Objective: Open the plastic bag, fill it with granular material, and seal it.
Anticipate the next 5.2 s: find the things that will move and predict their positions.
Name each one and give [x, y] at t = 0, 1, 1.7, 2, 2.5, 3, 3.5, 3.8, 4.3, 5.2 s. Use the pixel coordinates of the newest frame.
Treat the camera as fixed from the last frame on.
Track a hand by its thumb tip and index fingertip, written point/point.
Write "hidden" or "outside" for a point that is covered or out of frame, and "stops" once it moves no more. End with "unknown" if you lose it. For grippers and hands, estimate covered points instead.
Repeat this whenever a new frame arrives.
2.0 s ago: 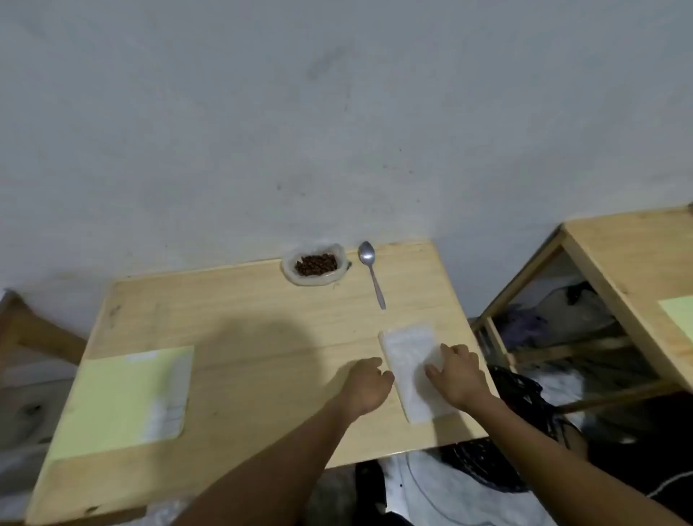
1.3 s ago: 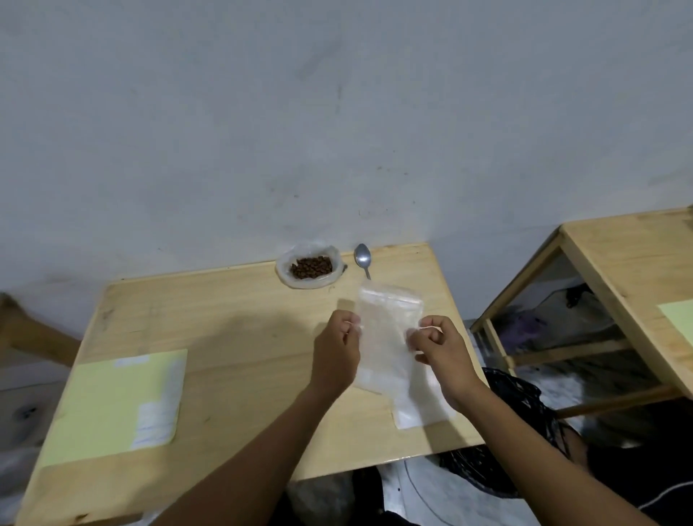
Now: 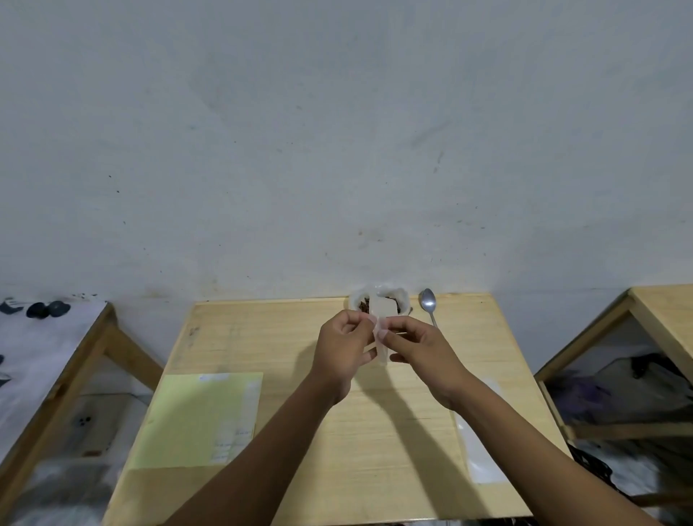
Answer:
clear plastic zip bag: [380, 329] [379, 342] [373, 357] [353, 356] [317, 344] [327, 327] [345, 324] [347, 325] [331, 329] [350, 324]
metal spoon: [431, 312] [431, 312] [431, 312] [431, 312] [432, 319] [430, 315] [439, 305] [439, 282] [405, 309] [394, 303]
left hand: [371, 322]/[374, 324] [364, 350]/[355, 309] [389, 384]/[362, 332] [352, 378]/[337, 339] [323, 353]/[304, 316] [335, 337]/[314, 300] [352, 330]/[334, 297] [353, 329]/[335, 299] [338, 335]/[319, 305] [353, 332]/[340, 302]
right hand: [380, 331]/[374, 326] [395, 331]/[391, 338] [396, 332]/[389, 333] [388, 338]/[380, 341] [442, 355]/[442, 353] [437, 325]/[433, 330] [455, 313]/[456, 305] [462, 268]/[456, 266] [420, 300]/[412, 297] [416, 288]/[406, 285]

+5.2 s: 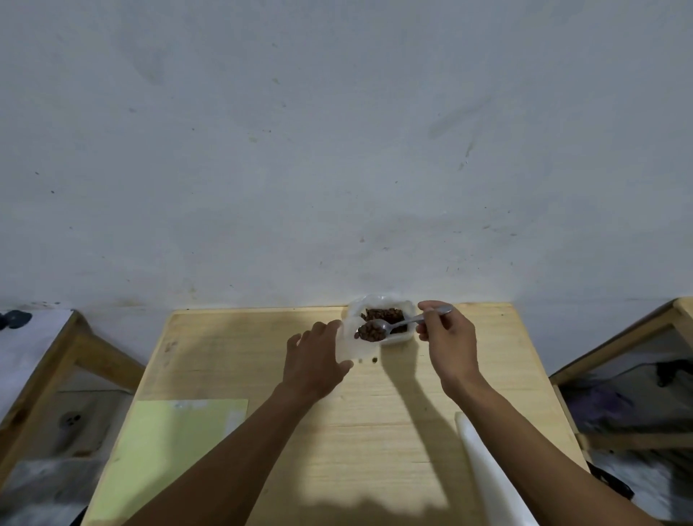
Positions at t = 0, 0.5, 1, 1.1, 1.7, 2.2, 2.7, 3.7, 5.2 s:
clear plastic zip bag: [349, 348] [340, 348] [330, 346] [329, 347] [334, 352] [347, 336] [318, 349] [337, 346] [335, 373]
metal spoon: [402, 322] [392, 306] [411, 309] [405, 312] [414, 314] [380, 303] [412, 290] [404, 292] [414, 374]
left hand: [352, 358]/[337, 320] [342, 363]/[325, 325] [333, 358]/[314, 319] [333, 359]/[313, 320] [338, 364]/[320, 325] [352, 345]/[336, 309] [324, 356]/[304, 319] [343, 360]/[326, 322] [346, 384]/[323, 339]
right hand: [430, 311]/[418, 308] [419, 298]/[407, 295] [432, 307]/[422, 302] [424, 312]/[415, 307] [447, 315]/[438, 309] [401, 299]/[388, 296] [432, 288]/[422, 283] [439, 294]/[430, 290] [438, 365]/[452, 366]

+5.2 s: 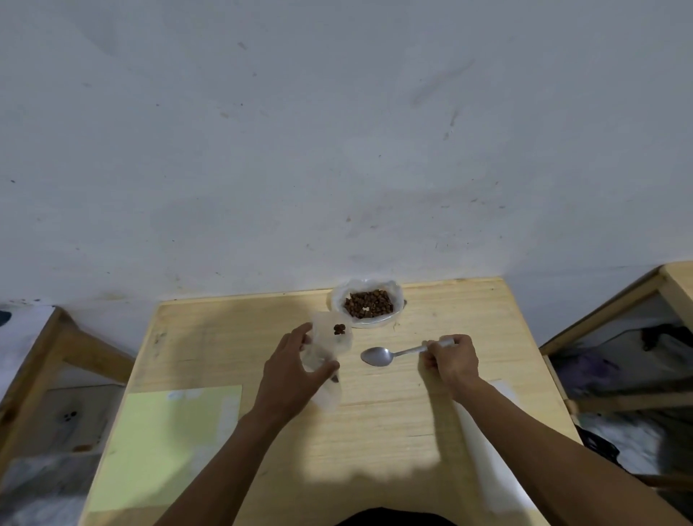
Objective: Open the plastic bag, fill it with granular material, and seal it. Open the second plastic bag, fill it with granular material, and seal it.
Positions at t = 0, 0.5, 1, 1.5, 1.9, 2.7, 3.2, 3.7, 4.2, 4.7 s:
clear plastic zip bag: [327, 355] [350, 339] [357, 318] [365, 318] [362, 327] [343, 336] [346, 338] [304, 416] [299, 422] [308, 437]
metal spoon: [405, 351] [417, 361] stops
left hand: [338, 365]/[313, 322] [362, 346]/[336, 309] [330, 313]/[328, 303] [351, 299]/[348, 303] [343, 296]/[345, 300] [310, 292]/[311, 299] [327, 347]/[314, 326] [291, 436]/[271, 396] [287, 442]/[270, 411] [382, 417]/[382, 405]
right hand: [430, 342]/[444, 342] [367, 327]/[366, 315] [390, 292]/[387, 298] [366, 297]/[365, 290] [358, 298]/[359, 295] [371, 294]/[381, 301] [373, 324]/[372, 303] [330, 435]/[327, 384] [314, 442]/[325, 408] [461, 436]/[476, 403]

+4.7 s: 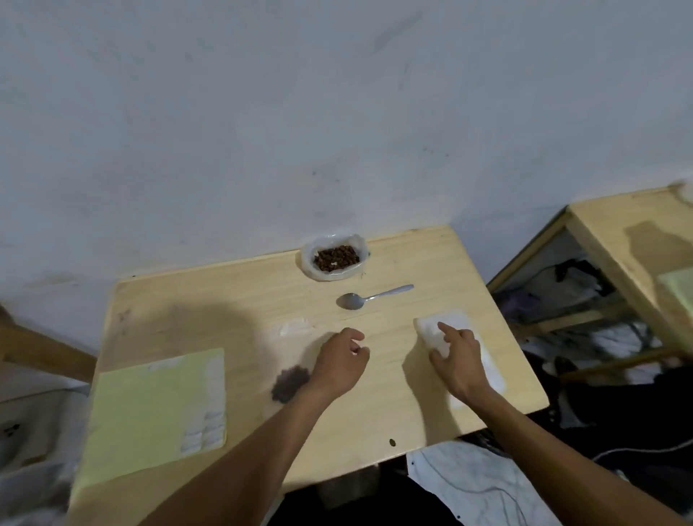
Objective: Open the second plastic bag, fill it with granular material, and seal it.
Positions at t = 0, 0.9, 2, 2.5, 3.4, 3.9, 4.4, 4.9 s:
clear plastic zip bag: [459, 356] [447, 338] [340, 269] [353, 284] [347, 288] [311, 290] [289, 287] [291, 276]
metal spoon: [372, 296] [372, 296] [372, 296] [372, 296] [372, 296] [372, 296] [373, 294] [361, 286]
left hand: [365, 347]/[363, 339] [440, 343]/[408, 318] [329, 266]/[333, 268] [340, 280]/[340, 283] [373, 312]/[335, 270] [321, 302]/[290, 269] [301, 302]/[270, 267] [300, 287]/[272, 259]
right hand: [431, 352]/[440, 326] [465, 323]/[471, 325] [346, 273]/[338, 265] [370, 271]/[370, 282] [365, 260]/[356, 259] [380, 262]/[375, 261] [387, 294]/[377, 290] [383, 288]/[378, 291]

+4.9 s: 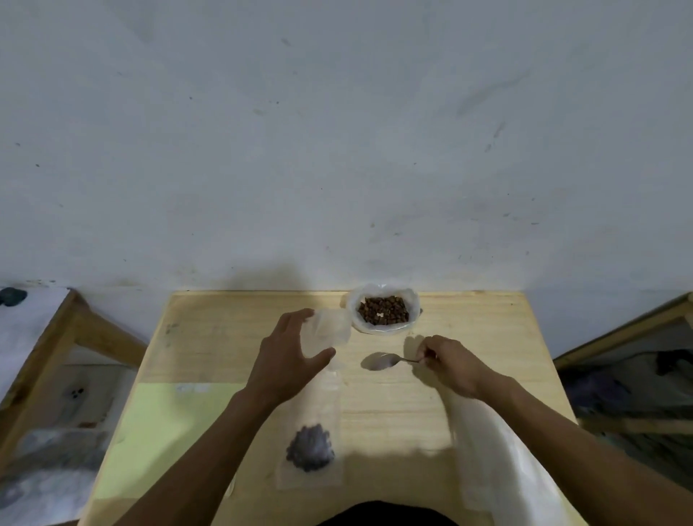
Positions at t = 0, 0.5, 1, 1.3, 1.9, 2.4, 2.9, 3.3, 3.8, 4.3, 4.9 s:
clear plastic zip bag: [325, 335] [344, 339] [368, 343] [370, 339] [346, 316] [341, 328] [362, 339] [363, 335] [353, 316] [353, 323] [367, 335]
metal spoon: [401, 359] [419, 289] [398, 311] [398, 315] [419, 279] [403, 281] [404, 301] [404, 312] [412, 288] [405, 282] [406, 313]
left hand: [333, 348]/[311, 309] [349, 352]/[331, 315] [370, 353]/[359, 321] [374, 350]/[364, 313] [354, 329]/[337, 297] [349, 341]/[329, 314] [368, 353]/[353, 315] [369, 350]/[354, 314] [360, 334]/[342, 307] [357, 337]/[340, 311] [372, 352]/[359, 314]
right hand: [427, 361]/[421, 363] [444, 275]/[435, 278] [423, 304]/[412, 307] [422, 312]/[411, 312] [457, 266]/[441, 269] [428, 267]/[414, 268] [425, 299]/[415, 296] [431, 315]/[419, 312] [448, 277]/[434, 279] [434, 270]/[420, 271] [431, 308]/[418, 311]

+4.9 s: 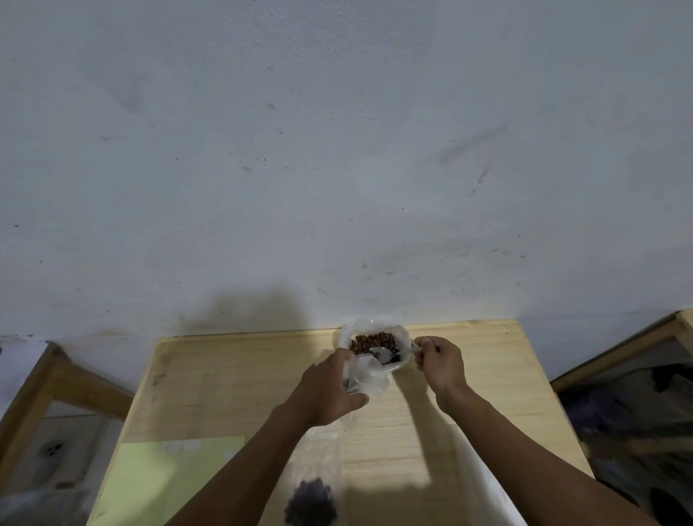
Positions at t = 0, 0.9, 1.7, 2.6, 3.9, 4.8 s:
clear plastic zip bag: [364, 376] [356, 357] [307, 386] [352, 373] [365, 379] [341, 411]
metal spoon: [402, 351] [390, 355] [409, 409] [429, 481] stops
left hand: [369, 395]/[353, 353] [366, 374]/[343, 344] [327, 402]/[293, 366] [368, 391]/[335, 355] [352, 353]/[348, 362] [313, 388]/[312, 376]
right hand: [426, 342]/[413, 346] [417, 303]/[404, 311] [440, 369]/[433, 376] [374, 379]/[372, 356] [368, 348]/[369, 345] [372, 403]/[365, 398]

